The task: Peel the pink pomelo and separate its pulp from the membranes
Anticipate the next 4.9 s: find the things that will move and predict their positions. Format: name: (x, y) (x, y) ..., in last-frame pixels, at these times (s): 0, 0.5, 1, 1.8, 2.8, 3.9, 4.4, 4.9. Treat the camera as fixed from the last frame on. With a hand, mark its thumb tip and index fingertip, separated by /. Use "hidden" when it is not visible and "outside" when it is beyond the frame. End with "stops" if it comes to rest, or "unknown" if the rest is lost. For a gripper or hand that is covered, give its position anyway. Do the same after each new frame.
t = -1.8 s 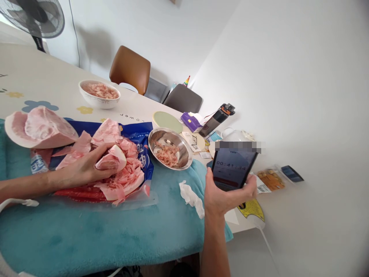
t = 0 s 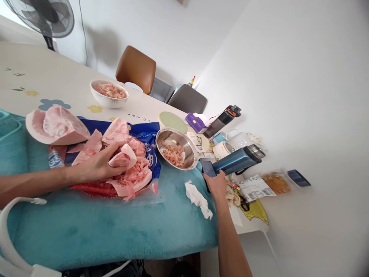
black smartphone: (208, 172) (208, 176) (210, 180) stops
pink pomelo segment: (120, 160) (120, 159) (121, 153) (123, 156) (129, 150) (124, 149) (126, 151) (122, 155)
yellow pomelo rind piece with pink pith: (130, 154) (130, 154) (129, 146) (133, 148) (140, 145) (134, 144) (137, 142) (137, 146)
left hand: (129, 164)/(130, 147) (128, 165)/(130, 148) (124, 160)/(127, 137) (123, 166)/(129, 140) (127, 157)/(134, 145) (122, 156)/(125, 154) (119, 155)/(117, 157) (118, 162)/(126, 153)
right hand: (203, 173)/(220, 170) (211, 170)/(221, 169) (135, 146)/(143, 135) (129, 151)/(126, 150) (135, 146)/(135, 144) (133, 147)/(131, 143) (130, 144)/(135, 145) (129, 150)/(129, 145)

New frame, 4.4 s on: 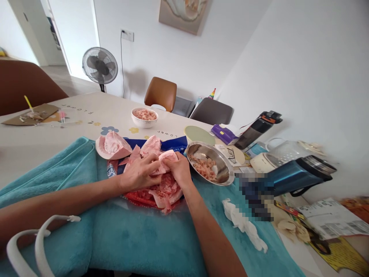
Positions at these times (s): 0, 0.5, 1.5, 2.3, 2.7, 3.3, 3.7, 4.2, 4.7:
pink pomelo segment: (161, 165) (158, 170) (157, 173) (157, 182) (150, 155) (156, 157) (155, 159) (152, 158) (152, 157)
yellow pomelo rind piece with pink pith: (170, 157) (170, 161) (177, 156) (180, 152) (179, 151) (175, 150) (169, 154) stops
left hand: (156, 170)/(154, 171) (155, 176)/(161, 168) (159, 180)/(166, 164) (155, 188)/(166, 173) (157, 164)/(155, 146) (160, 157)/(158, 156) (162, 161)/(158, 163) (156, 154)/(160, 157) (163, 164)/(160, 164)
right hand: (164, 159)/(168, 160) (164, 165)/(163, 161) (167, 159)/(165, 159) (163, 162)/(165, 160) (166, 161)/(167, 167) (167, 158)/(170, 166) (169, 158)/(171, 155) (157, 168)/(156, 154) (161, 165)/(159, 158)

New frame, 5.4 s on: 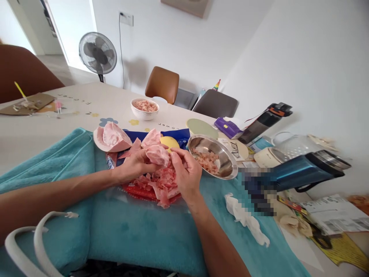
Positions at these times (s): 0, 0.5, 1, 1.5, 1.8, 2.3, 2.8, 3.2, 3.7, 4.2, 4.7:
left hand: (162, 167)/(166, 157) (155, 162)/(167, 145) (155, 165)/(165, 147) (159, 168)/(159, 162) (158, 167)/(160, 161) (158, 171)/(167, 159) (160, 166)/(164, 155) (160, 167)/(167, 154) (160, 166)/(167, 153) (163, 168)/(167, 155) (164, 168)/(166, 159)
right hand: (174, 154)/(168, 151) (167, 159)/(161, 152) (172, 158)/(164, 156) (171, 153)/(169, 153) (165, 155)/(165, 154) (171, 155)/(166, 158) (165, 158)/(166, 156) (168, 160)/(166, 160) (165, 161)/(165, 160) (168, 160)/(171, 160) (171, 161)/(171, 160)

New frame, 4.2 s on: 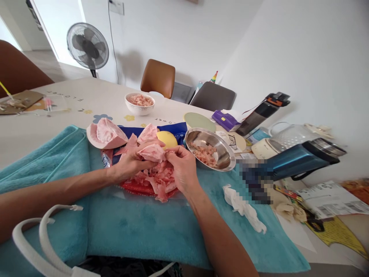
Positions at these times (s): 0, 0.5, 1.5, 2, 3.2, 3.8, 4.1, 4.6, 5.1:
pink pomelo segment: (152, 152) (151, 148) (148, 148) (150, 149) (147, 145) (148, 152) (146, 145) (145, 153) (145, 143)
right hand: (165, 154)/(167, 154) (168, 155)/(168, 154) (161, 154)/(159, 154) (163, 153)/(165, 157) (156, 154)/(158, 152) (161, 157)/(161, 158) (157, 153)/(160, 154) (158, 156)/(161, 157) (159, 155)/(162, 155)

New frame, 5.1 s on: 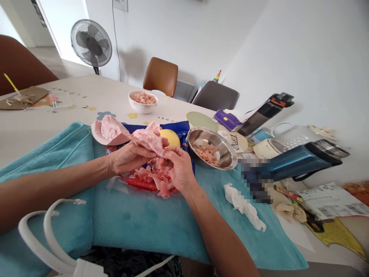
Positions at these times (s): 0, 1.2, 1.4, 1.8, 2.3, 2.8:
left hand: (160, 154)/(166, 141) (155, 154)/(165, 140) (153, 155)/(162, 146) (165, 146)/(160, 143) (158, 139)/(156, 144) (154, 138)/(154, 140)
right hand: (163, 152)/(166, 152) (156, 151)/(160, 151) (154, 153)/(155, 150) (157, 156)/(158, 153) (159, 153)/(154, 154) (160, 152)/(159, 156)

